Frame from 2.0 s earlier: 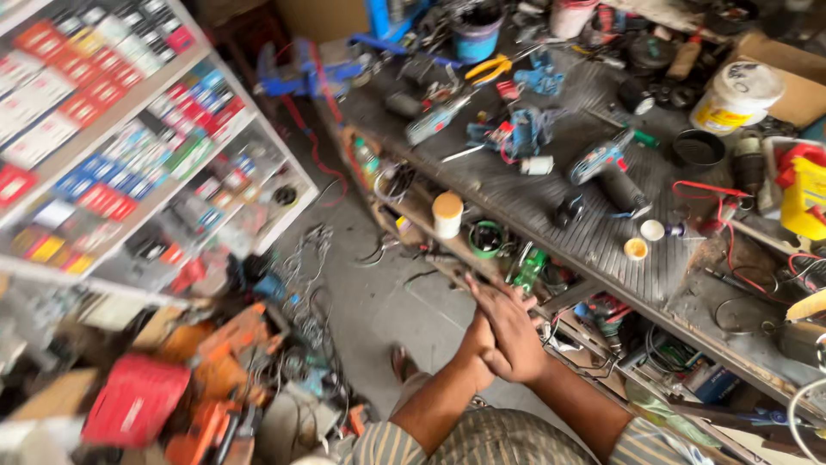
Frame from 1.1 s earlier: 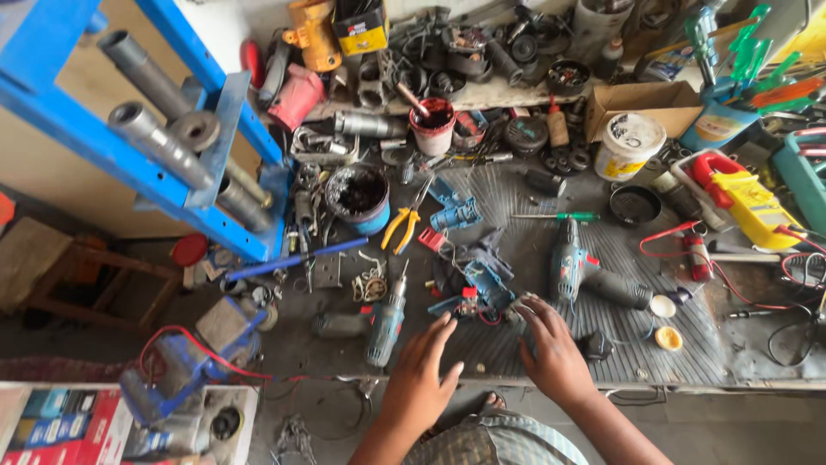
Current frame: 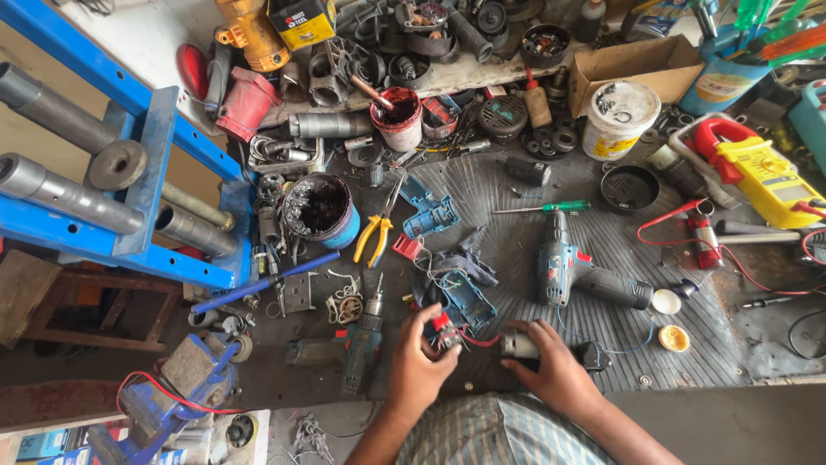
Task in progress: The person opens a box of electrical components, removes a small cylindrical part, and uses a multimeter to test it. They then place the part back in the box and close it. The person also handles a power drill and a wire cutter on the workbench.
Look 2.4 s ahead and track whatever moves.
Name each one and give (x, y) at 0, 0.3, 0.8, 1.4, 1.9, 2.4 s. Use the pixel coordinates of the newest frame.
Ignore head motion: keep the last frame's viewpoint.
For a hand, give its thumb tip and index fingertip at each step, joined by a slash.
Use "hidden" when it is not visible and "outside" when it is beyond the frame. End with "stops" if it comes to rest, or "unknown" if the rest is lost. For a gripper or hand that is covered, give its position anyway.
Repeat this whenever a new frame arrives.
small silver cylindrical motor: (519, 345) (515, 329) (532, 321) stops
drill switch with red trigger: (444, 332) (453, 338) (455, 344) (457, 351) stops
left hand: (457, 352)/(437, 307) (461, 359)/(440, 315) (463, 369)/(438, 319) (458, 372)/(432, 322) (458, 371)/(438, 325) (447, 375)/(441, 352)
right hand: (506, 364)/(508, 326) (514, 348)/(504, 312) (476, 370)/(466, 328) (468, 370)/(458, 330) stops

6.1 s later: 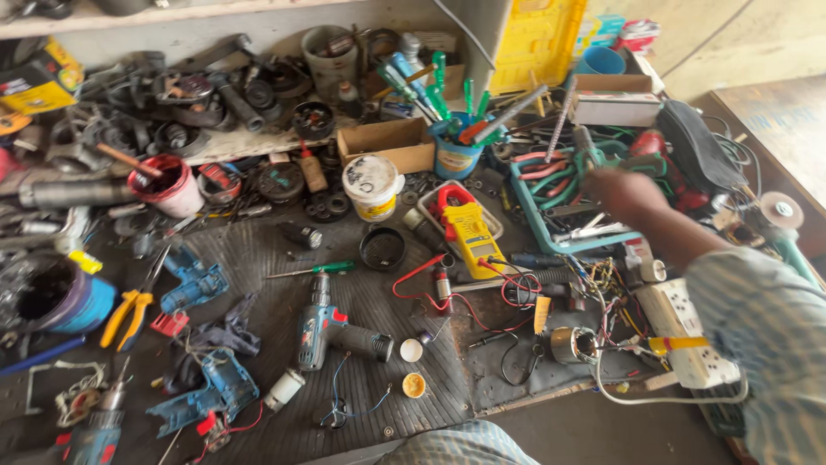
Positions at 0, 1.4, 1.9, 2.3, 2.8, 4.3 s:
drill switch with red trigger: (212, 430) (212, 430) (236, 434) (242, 435) (239, 431) (276, 396)
metal locking pliers: hidden outside outside (182, 460) (184, 464) (228, 433)
left hand: (230, 451)/(228, 437) outside outside outside outside/(141, 464) outside/(172, 455)
right hand: (585, 188)/(575, 179) outside/(167, 429) outside/(201, 425) (232, 464)/(214, 423) (234, 461)/(223, 419) (197, 458)/outside

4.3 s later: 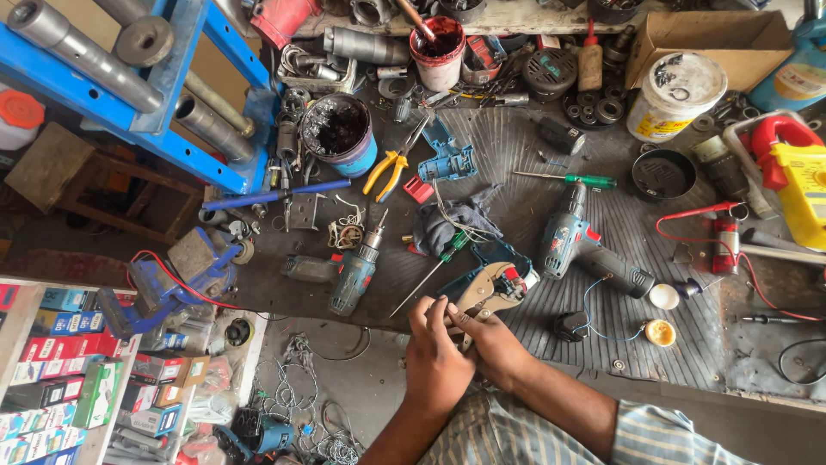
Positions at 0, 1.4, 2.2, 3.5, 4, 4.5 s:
small silver cylindrical motor: (529, 279) hidden hidden hidden (518, 288) (509, 298)
drill switch with red trigger: (512, 280) (527, 281) (530, 282) (498, 285) (496, 266) (481, 262)
metal locking pliers: (481, 296) (489, 301) (491, 303) (461, 302) (451, 252) (450, 240)
left hand: (469, 334)/(441, 295) (427, 367)/(414, 351) (420, 351)/(432, 376) (428, 343)/(423, 302) (420, 260)/(436, 229) (414, 233)/(439, 203)
right hand: (452, 306)/(438, 318) (466, 300)/(463, 307) (472, 305)/(468, 309) (438, 336)/(432, 308) (489, 343)/(488, 329) (491, 311)/(528, 271)

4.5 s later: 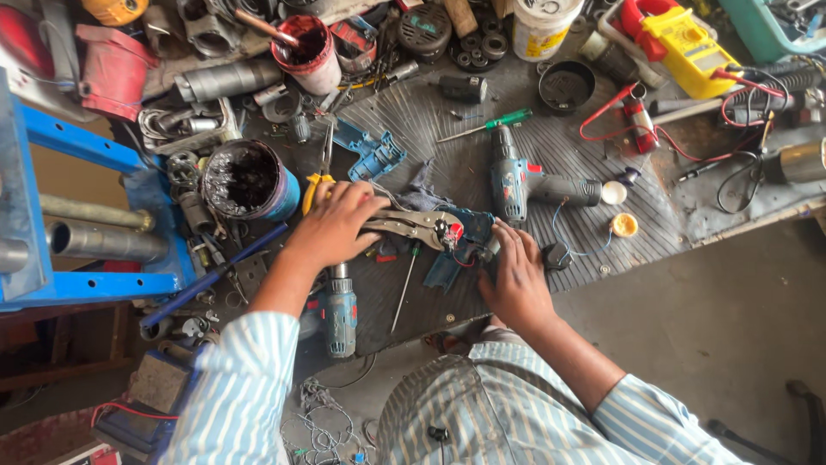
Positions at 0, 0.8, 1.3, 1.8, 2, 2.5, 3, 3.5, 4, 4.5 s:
small silver cylindrical motor: (489, 252) (495, 273) (493, 268) (506, 261) stops
yellow clamp multimeter with red jaws: (680, 46) (680, 46) (680, 46) (680, 46) (680, 46) (680, 46) (680, 46) (680, 46) (693, 33) (737, 109)
red and black test probe leads: (698, 168) (698, 168) (698, 168) (698, 168) (698, 168) (698, 168) (698, 168) (698, 168) (698, 168) (678, 225)
black battery connector with blue wires: (556, 256) (556, 256) (556, 256) (556, 256) (556, 256) (553, 252) (443, 131) (443, 121) (442, 112) (442, 112)
left hand: (376, 238)/(386, 198) (447, 262)/(444, 246) (439, 259)/(439, 249) (447, 277)/(449, 278) (534, 289)/(530, 271) (601, 258)/(555, 217) (488, 125)/(437, 75) (497, 71)/(448, 24) (734, 104)/(716, 96) (731, 193)/(727, 168)
right hand: (481, 272)/(497, 221) (498, 293)/(503, 268) (504, 291)/(492, 268) (611, 279)/(614, 270) (650, 268)/(652, 254) (642, 242)/(636, 213) (670, 253)/(672, 222) (778, 40)/(782, 24) (693, 42)/(700, 46) (753, 140)/(738, 101)

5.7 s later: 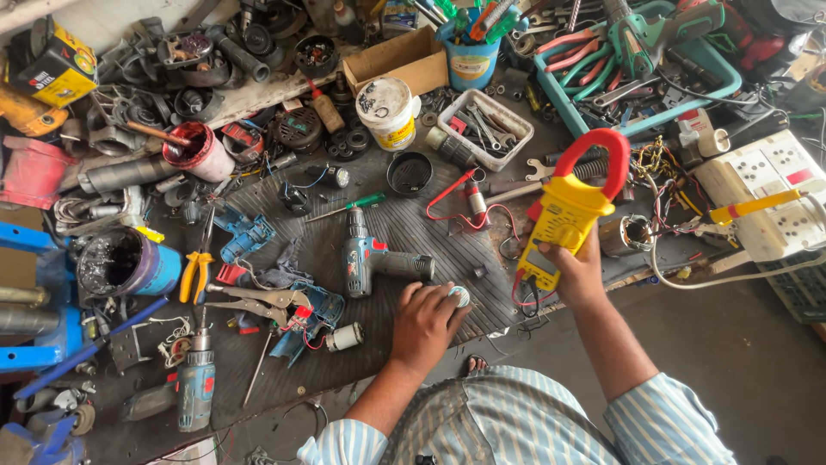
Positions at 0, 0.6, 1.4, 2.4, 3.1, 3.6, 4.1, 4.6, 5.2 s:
yellow clamp multimeter with red jaws: (568, 217) (582, 218) (563, 223) (643, 214) (550, 235) (557, 233) (560, 238) (699, 158) (761, 124)
red and black test probe leads: (527, 301) (528, 297) (523, 304) (567, 299) (514, 320) (494, 306) (495, 306) (498, 325) outside
small round tin of yellow flux: (458, 300) (452, 299) (454, 305) hidden hidden hidden hidden (572, 215) (572, 215)
small round white lid: (458, 296) (452, 296) (454, 303) hidden hidden hidden hidden (572, 213) (572, 213)
left hand: (466, 310)/(458, 296) (451, 314)/(453, 309) (449, 313)/(457, 292) (526, 229)/(523, 213) (506, 302)/(505, 288) (500, 302)/(490, 298) (504, 305)/(493, 304) (487, 355)/(480, 346) (46, 237)/(34, 211)
right hand: (541, 248)/(558, 204) (551, 248)/(568, 205) (536, 253)/(552, 210) (609, 249)/(615, 199) (590, 240)/(530, 224) (582, 252)/(531, 221) (586, 265)/(542, 223) (767, 154)/(693, 118) (792, 136)/(733, 135)

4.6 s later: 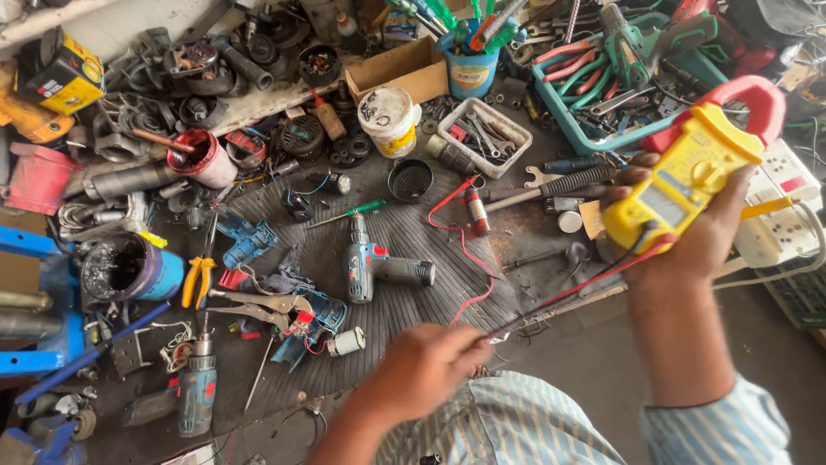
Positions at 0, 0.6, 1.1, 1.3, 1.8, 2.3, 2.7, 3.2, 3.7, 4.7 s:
yellow clamp multimeter with red jaws: (690, 168) (750, 136) (477, 318) (497, 263) (479, 258) (470, 262) stops
red and black test probe leads: (497, 331) (3, 273) (33, 215) (48, 188) (334, 280) (325, 249) (352, 336) (379, 373) (371, 380) (338, 434)
left hand: (486, 359)/(480, 351) (60, 244)/(49, 218) unknown
right hand: (756, 165)/(684, 130) (779, 147)/(723, 145) (489, 332)/(468, 304) (485, 286)/(479, 257) (480, 264)/(489, 249) (479, 263)/(480, 253) (475, 268)/(469, 259) (476, 259)/(464, 257) (472, 277)/(465, 268) (367, 442)/(358, 424)

